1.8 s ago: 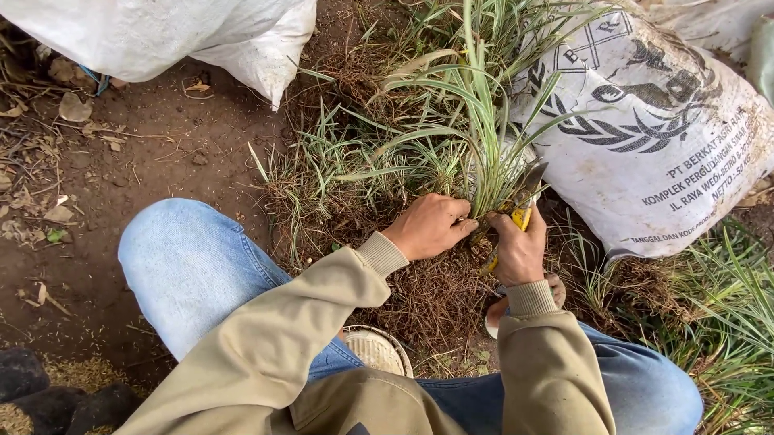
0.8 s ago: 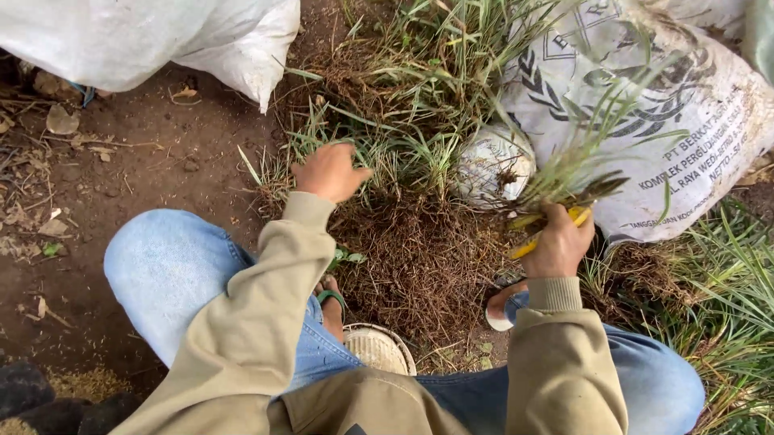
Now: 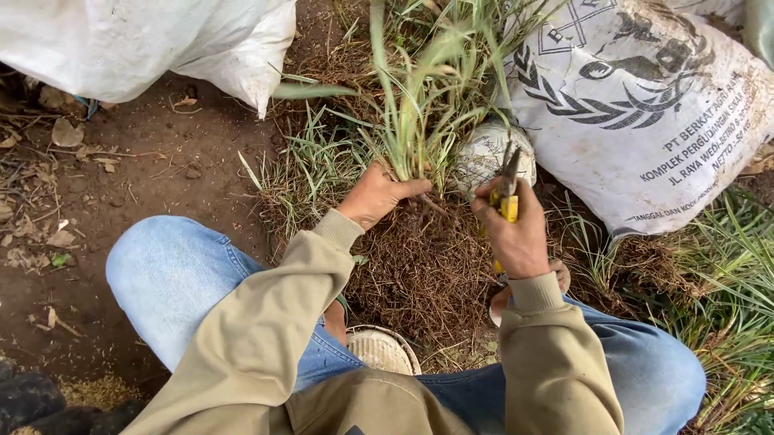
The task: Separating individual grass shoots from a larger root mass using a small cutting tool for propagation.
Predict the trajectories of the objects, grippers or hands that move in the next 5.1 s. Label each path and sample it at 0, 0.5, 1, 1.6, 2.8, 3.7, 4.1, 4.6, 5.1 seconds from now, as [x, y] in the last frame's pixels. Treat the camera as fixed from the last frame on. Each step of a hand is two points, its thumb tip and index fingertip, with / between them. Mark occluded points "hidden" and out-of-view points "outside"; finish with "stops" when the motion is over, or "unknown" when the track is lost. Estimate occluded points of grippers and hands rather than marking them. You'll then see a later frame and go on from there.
yellow-handled pruning shears: [509, 202] [490, 204] [453, 227] [461, 218] [508, 206] [591, 211] [536, 221] [506, 223] [540, 231]
large long-leaved grass clump: [409, 127] [391, 133] [360, 122] [378, 132] [473, 138] [562, 146] [478, 150] [436, 161] [487, 157]
left hand: [429, 187]/[423, 181] [431, 169]/[423, 171] [409, 151]/[405, 155] [428, 173]/[421, 176] [432, 180]/[426, 182] [276, 130]/[280, 147] [409, 151]/[412, 143] [422, 170]/[426, 163] [283, 114]/[289, 113]
right hand: [475, 202]/[485, 188] [459, 209]/[464, 193] [443, 237]/[441, 231] [449, 228]/[445, 228] [477, 209]/[488, 194] [564, 208]/[584, 197] [516, 218]/[529, 201] [493, 222]/[505, 196] [537, 224]/[549, 203]

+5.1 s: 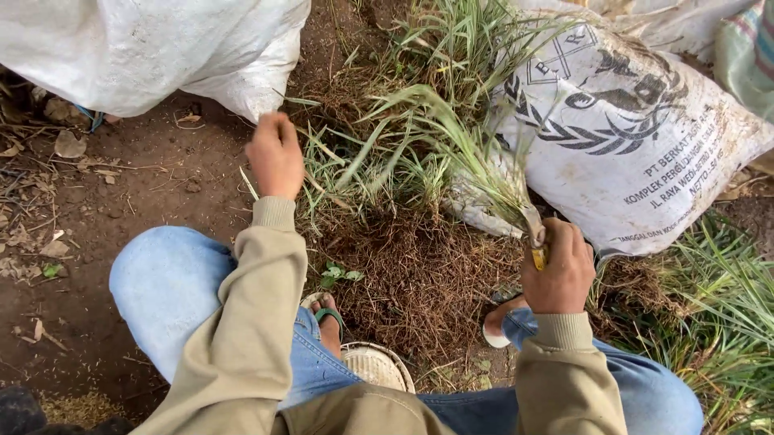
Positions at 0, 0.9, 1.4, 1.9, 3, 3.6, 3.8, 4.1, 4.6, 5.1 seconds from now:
yellow-handled pruning shears: [537, 249] [472, 258] [471, 260] [446, 274] [738, 349] [605, 262] [606, 250] [561, 234] [452, 258] [451, 249]
large long-leaved grass clump: [486, 179] [429, 210] [429, 210] [409, 215] [723, 298] [715, 291] stops
small striped grass tuft: hidden hidden hidden hidden [436, 173] [439, 186] [441, 166] [417, 131] [400, 153] [421, 165]
left hand: [294, 134]/[299, 133] [428, 184]/[455, 186] [410, 214]/[424, 217] [419, 199]/[431, 191] [353, 180]/[356, 173] [435, 226]/[428, 215] [448, 198]/[440, 205] [434, 165]/[426, 179] [424, 183]/[412, 199] [436, 188]/[426, 195]
right hand: [534, 243]/[545, 223] [476, 253]/[472, 233] [479, 263]/[473, 235] [455, 269]/[445, 250] [740, 289]/[727, 311] [591, 270]/[607, 249] [590, 258]/[609, 240] [548, 243]/[563, 220] [450, 270]/[460, 250] [451, 260]/[465, 249]

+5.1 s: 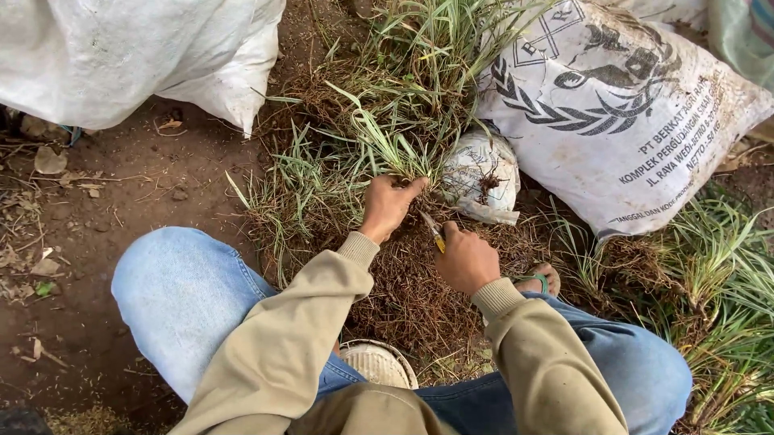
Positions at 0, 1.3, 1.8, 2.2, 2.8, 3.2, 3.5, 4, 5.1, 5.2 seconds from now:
yellow-handled pruning shears: [438, 239] [439, 246] [452, 248] [481, 219] [488, 214] [487, 201] [507, 192] [477, 193] [480, 206] [482, 204]
small striped grass tuft: [402, 157] [408, 157] [389, 143] [404, 143] [329, 105] [366, 122] [413, 177] [439, 171] [407, 143] [424, 150]
slender grass shoot with roots: hidden hidden hidden [428, 241] [459, 249] stops
left hand: [418, 180]/[409, 187] [425, 178]/[413, 187] [407, 170]/[403, 180] [423, 169]/[430, 182] [353, 127]/[365, 141] [392, 166]/[391, 181] [397, 205]/[396, 203] [438, 207]/[438, 209] [412, 180]/[416, 180] [427, 193]/[429, 193]
right hand: [438, 251]/[451, 239] [441, 255]/[449, 239] [455, 258]/[459, 242] [451, 222]/[471, 206] [467, 224]/[475, 209] [458, 194]/[483, 180] [480, 193]/[493, 171] [445, 202]/[457, 179] [457, 218]/[461, 198] [456, 215]/[463, 192]

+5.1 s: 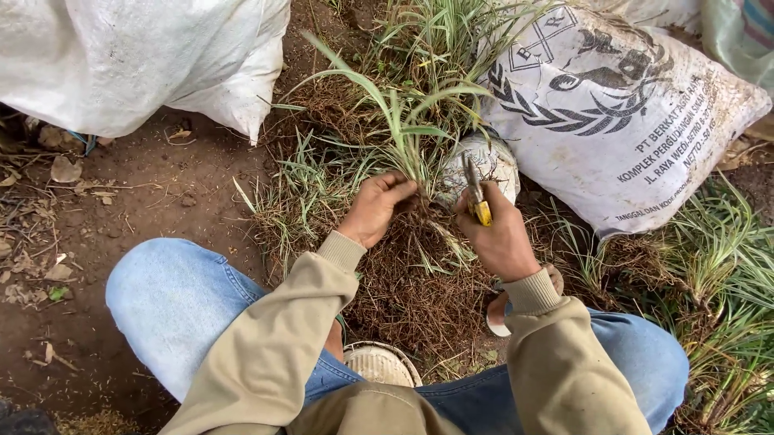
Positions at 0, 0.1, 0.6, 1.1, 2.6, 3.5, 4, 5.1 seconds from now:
small striped grass tuft: [408, 147] [425, 154] [418, 150] [406, 149] [439, 158] [439, 162] [454, 155] [442, 170]
left hand: [413, 184]/[417, 183] [428, 196]/[430, 196] [421, 184]/[425, 188] [417, 183]/[415, 185] [440, 202]/[445, 210] [445, 212]/[448, 215] [409, 203]/[408, 201] [448, 208]/[438, 208]

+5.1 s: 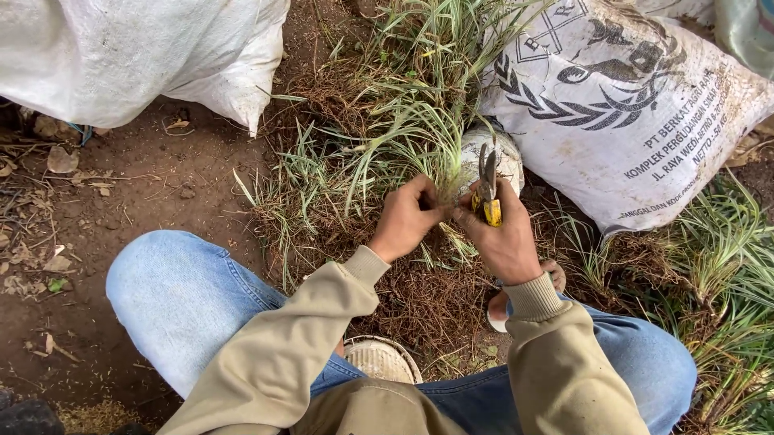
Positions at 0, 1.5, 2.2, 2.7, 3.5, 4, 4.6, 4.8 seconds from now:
yellow-handled pruning shears: [490, 205] [476, 207] [495, 200] [485, 205] [733, 295] [763, 225] [516, 194] [495, 193]
small striped grass tuft: [443, 163] [449, 163] [468, 165] [444, 163] [717, 235] hidden hidden hidden
slender grass shoot with roots: [457, 245] [457, 245] [457, 245] [457, 245] [457, 245] [476, 229] [473, 166] [465, 166]
left hand: [448, 202]/[438, 202] [442, 184]/[437, 186] [449, 206]/[451, 212] [446, 198]/[451, 208] [436, 205]/[443, 203] [431, 226]/[436, 223] [467, 196]/[466, 185] [462, 200]/[462, 194]
right hand: [459, 213]/[471, 186] [444, 220]/[463, 185] [461, 210]/[483, 180] [468, 218]/[485, 187] [749, 243]/[747, 247] [727, 214]/[745, 210] [488, 204]/[497, 179] [467, 203]/[481, 179]

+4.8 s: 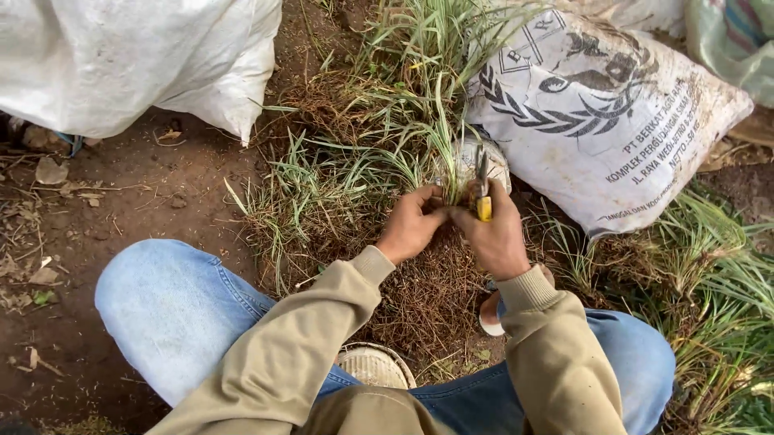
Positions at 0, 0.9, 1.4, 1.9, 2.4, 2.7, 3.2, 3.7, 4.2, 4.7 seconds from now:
yellow-handled pruning shears: [483, 202] [486, 201] [492, 197] [503, 192] [544, 191] [500, 198] [513, 192] [503, 195] [496, 207] [456, 224]
slender grass shoot with roots: [451, 175] [447, 172] [455, 172] [471, 164] [522, 154] [470, 170] [485, 163] [479, 157] [372, 131] [385, 138]
left hand: [450, 209]/[450, 202] [454, 211]/[453, 214] [450, 211]/[449, 211] [450, 209]/[454, 211] [357, 193]/[349, 194] [456, 200]/[454, 197] [443, 209]/[445, 215] [455, 213]/[443, 183] [394, 168]/[395, 162] [407, 173]/[412, 164]
right hand: [455, 211]/[469, 188] [460, 218]/[463, 190] [458, 209]/[471, 174] [473, 201]/[482, 167] [506, 197]/[521, 173] [468, 211]/[476, 183] [478, 201]/[490, 177] [475, 198]/[485, 176] [476, 218]/[470, 194] [448, 240]/[439, 229]

